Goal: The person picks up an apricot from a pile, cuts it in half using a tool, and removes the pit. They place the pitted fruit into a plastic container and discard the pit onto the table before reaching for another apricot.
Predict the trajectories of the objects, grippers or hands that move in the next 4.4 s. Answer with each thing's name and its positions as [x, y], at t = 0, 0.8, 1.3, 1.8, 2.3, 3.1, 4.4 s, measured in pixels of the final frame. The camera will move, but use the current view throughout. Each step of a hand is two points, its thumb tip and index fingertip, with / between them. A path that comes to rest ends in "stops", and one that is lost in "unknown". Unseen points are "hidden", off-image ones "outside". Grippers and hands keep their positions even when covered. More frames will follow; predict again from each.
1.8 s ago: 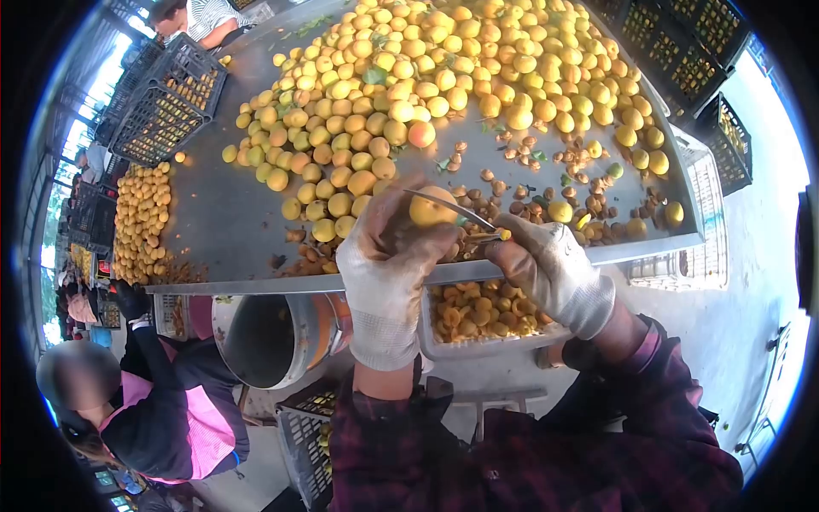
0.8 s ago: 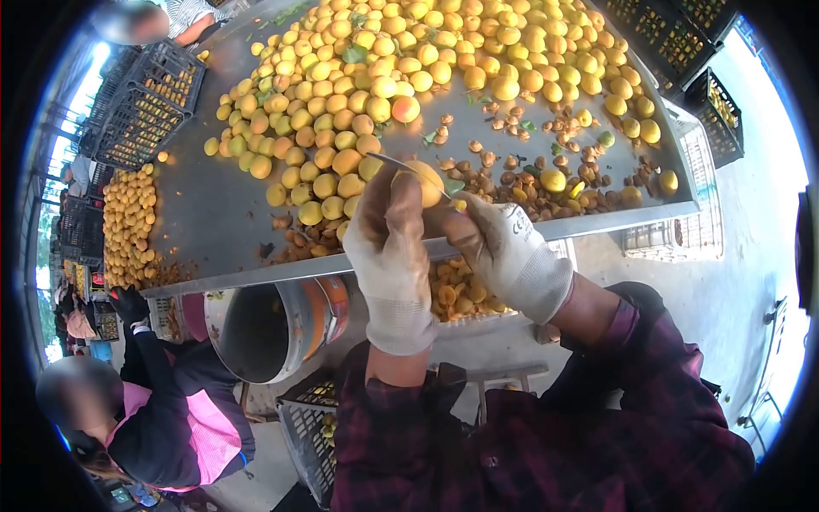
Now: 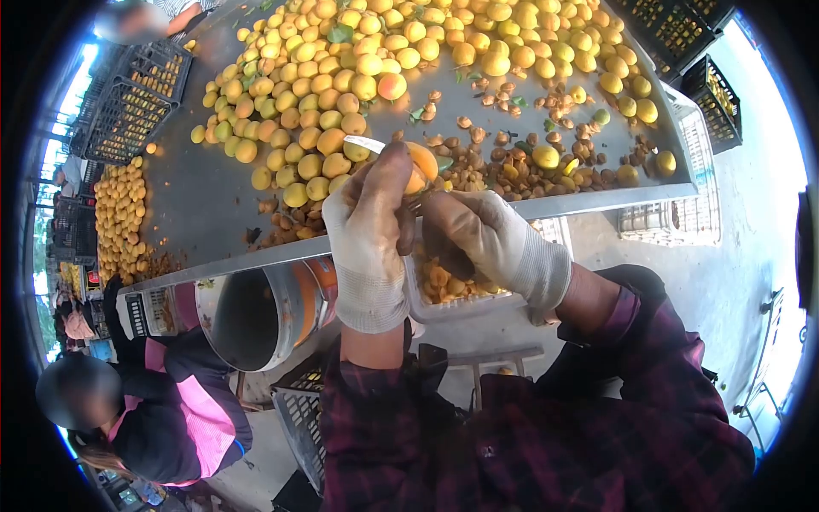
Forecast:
red-handled pitting knife: [412, 173] [505, 122] [517, 110] [509, 150] [611, 151] [542, 131] [392, 70]
yellow-orange apricot: [415, 168] [417, 165] [435, 191] [480, 199] [449, 178] [456, 186] hidden
left hand: [388, 148]/[415, 166] [415, 165]/[411, 152] [432, 190]/[446, 155] [480, 207]/[468, 165] [459, 197]/[440, 153] [464, 196]/[445, 169] [454, 221]/[440, 185]
right hand: [430, 203]/[417, 230] [509, 160]/[484, 160] [528, 124]/[496, 172] [482, 179]/[478, 180] [568, 133]/[516, 127] [541, 90]/[496, 115] [383, 97]/[409, 84]

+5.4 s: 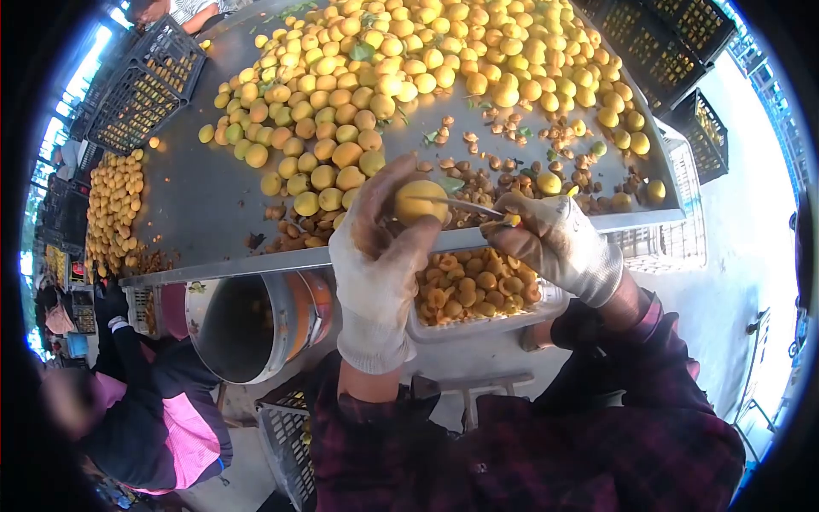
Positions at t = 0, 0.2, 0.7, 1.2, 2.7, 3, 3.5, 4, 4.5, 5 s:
red-handled pitting knife: [502, 218] [506, 219] [506, 230] [496, 235] [464, 224] [471, 194] [469, 194] [481, 217] [468, 223] [526, 193]
red-blushed apricot: [421, 204] [432, 209] [441, 218] [440, 221] [418, 205] [453, 195] [458, 193] [465, 202] [448, 199] [388, 209]
left hand: [431, 229]/[409, 162] [441, 233]/[417, 167] [452, 241]/[426, 181] [457, 240]/[428, 177] [435, 193]/[422, 175] [450, 189]/[445, 183] [454, 185]/[448, 186] [464, 197]/[469, 194] [424, 191]/[441, 184] [375, 205]/[389, 180]
right hand: [491, 242]/[495, 210] [497, 245]/[501, 211] [499, 254]/[505, 225] [495, 264]/[495, 245] [462, 242]/[471, 248] [464, 238]/[471, 234] [460, 239]/[471, 201] [471, 238]/[475, 213] [456, 244]/[459, 218] [515, 232]/[502, 234]

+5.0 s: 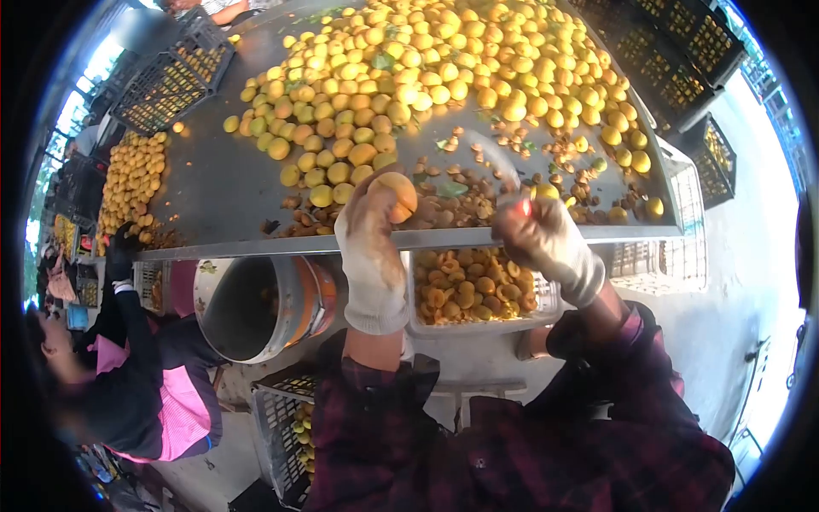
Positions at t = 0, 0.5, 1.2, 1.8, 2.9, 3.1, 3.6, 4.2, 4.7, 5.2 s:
red-handled pitting knife: [514, 192] [512, 187] [528, 208] [509, 221] [481, 230] [480, 238] [483, 233] [542, 215] [496, 166] [523, 184]
red-blushed apricot: [393, 197] [479, 232] [496, 224] [456, 203] [452, 212] [445, 218] [452, 216] [441, 206] [439, 211] [437, 215]
left hand: [382, 193]/[397, 175] [482, 243]/[479, 190] [493, 241]/[477, 187] [464, 221]/[443, 176] [466, 223]/[424, 178] [463, 229]/[418, 177] [474, 226]/[424, 180] [459, 217]/[411, 169] [513, 254]/[472, 185] [486, 230]/[459, 206]
right hand: [500, 224]/[493, 229] [497, 220]/[485, 221] [507, 241]/[510, 218] [504, 238]/[507, 218] [476, 249]/[488, 248] [473, 258]/[486, 258] [479, 255]/[488, 248] [538, 236]/[532, 254] [500, 226]/[483, 207] [505, 213]/[491, 206]

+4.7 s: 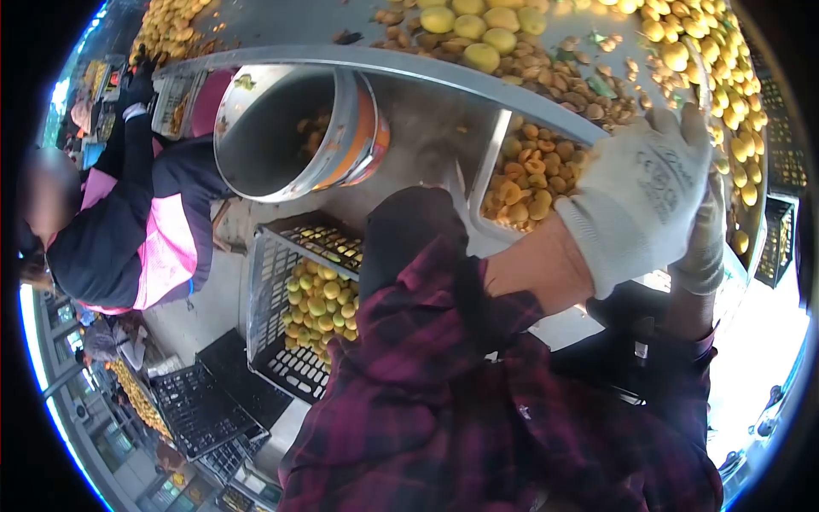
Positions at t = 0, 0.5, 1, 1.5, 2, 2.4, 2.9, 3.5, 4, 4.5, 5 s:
red-handled pitting knife: [703, 102] [712, 140] [718, 173] [779, 218] [744, 183] [712, 152] [753, 162] outside [651, 41] [703, 132] [691, 139]
red-blushed apricot: [644, 102] [644, 105] [644, 109] [679, 143] [669, 116] [622, 104] [637, 185] hidden hidden hidden hidden
greenish-yellow apricot: [538, 20] [538, 20] [538, 20] [538, 20] [538, 20] [538, 20] [538, 20] [532, 18] [604, 70] [655, 113] [647, 120]
left hand: [679, 202]/[680, 101] [672, 159]/[652, 111] [638, 79]/[652, 73] [692, 112]/[681, 110] [675, 82]/[664, 84] [627, 127]/[632, 80] [647, 154]/[647, 148] [641, 144]/[639, 129] [630, 104]/[595, 29] [678, 145]/[658, 91] [659, 150]/[658, 103]
right hand: [685, 165]/[655, 129] [680, 153]/[653, 132] [724, 158]/[695, 155] unknown

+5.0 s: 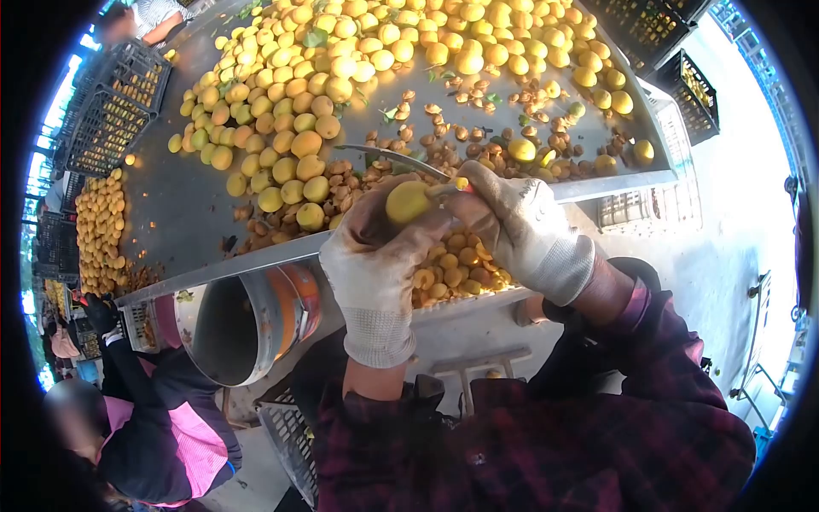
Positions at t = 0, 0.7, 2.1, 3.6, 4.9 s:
red-handled pitting knife: [450, 184] [415, 204] [459, 194] [427, 219] [483, 168]
greenish-yellow apricot: [409, 202] [387, 217] [382, 221] [379, 198] [392, 209]
left hand: [429, 222]/[409, 179] [412, 241]/[390, 188] [409, 243]/[354, 168] [373, 205]/[368, 177] [378, 216]/[394, 197]
right hand: [454, 209]/[458, 177] [478, 202]/[462, 258] [458, 206]/[460, 203] [417, 245]/[428, 240] [482, 200]/[460, 192]

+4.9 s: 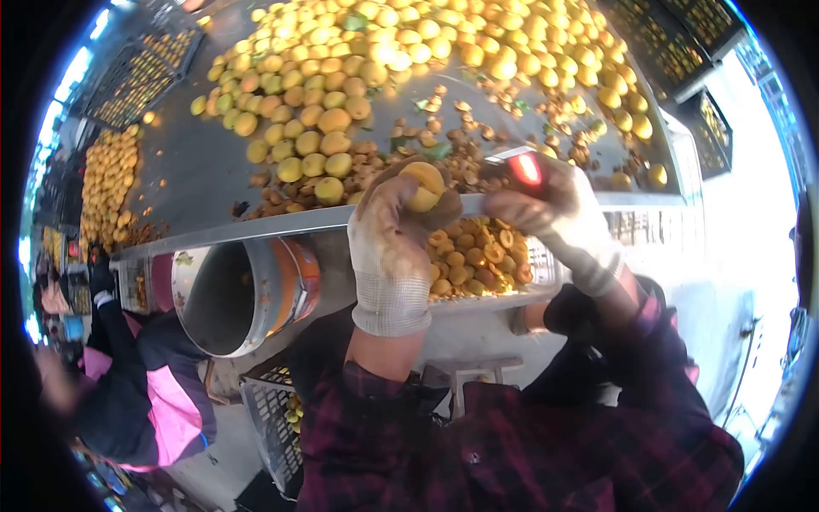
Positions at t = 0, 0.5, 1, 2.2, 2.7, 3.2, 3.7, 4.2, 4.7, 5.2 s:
red-handled pitting knife: [514, 159] [499, 153] [605, 132] [490, 166] [504, 130] [339, 120] [353, 162] [444, 168] [443, 173] [418, 179]
greenish-yellow apricot: [421, 186] [472, 203] [474, 200] [457, 207] hidden hidden hidden hidden hidden hidden
yellow apricot: [335, 142] [335, 142] [335, 142] [335, 142] [335, 142] [331, 144] [335, 186] [402, 183] [408, 184] [390, 194]
left hand: [406, 191]/[423, 176] [467, 231]/[472, 187] [484, 214]/[470, 178] [461, 230]/[457, 192] [480, 244]/[475, 205] [428, 221]/[425, 189] [302, 192]/[303, 163] [376, 185]/[391, 145] [402, 191]/[402, 155] [384, 186]/[386, 166]
right hand: [510, 188]/[489, 179] [485, 184]/[476, 199] [586, 124]/[544, 151] [473, 193]/[473, 188] [488, 144]/[498, 117] [334, 143]/[358, 127] [343, 200]/[347, 154] [446, 195]/[451, 182] [445, 210]/[458, 174] [408, 202]/[419, 211]

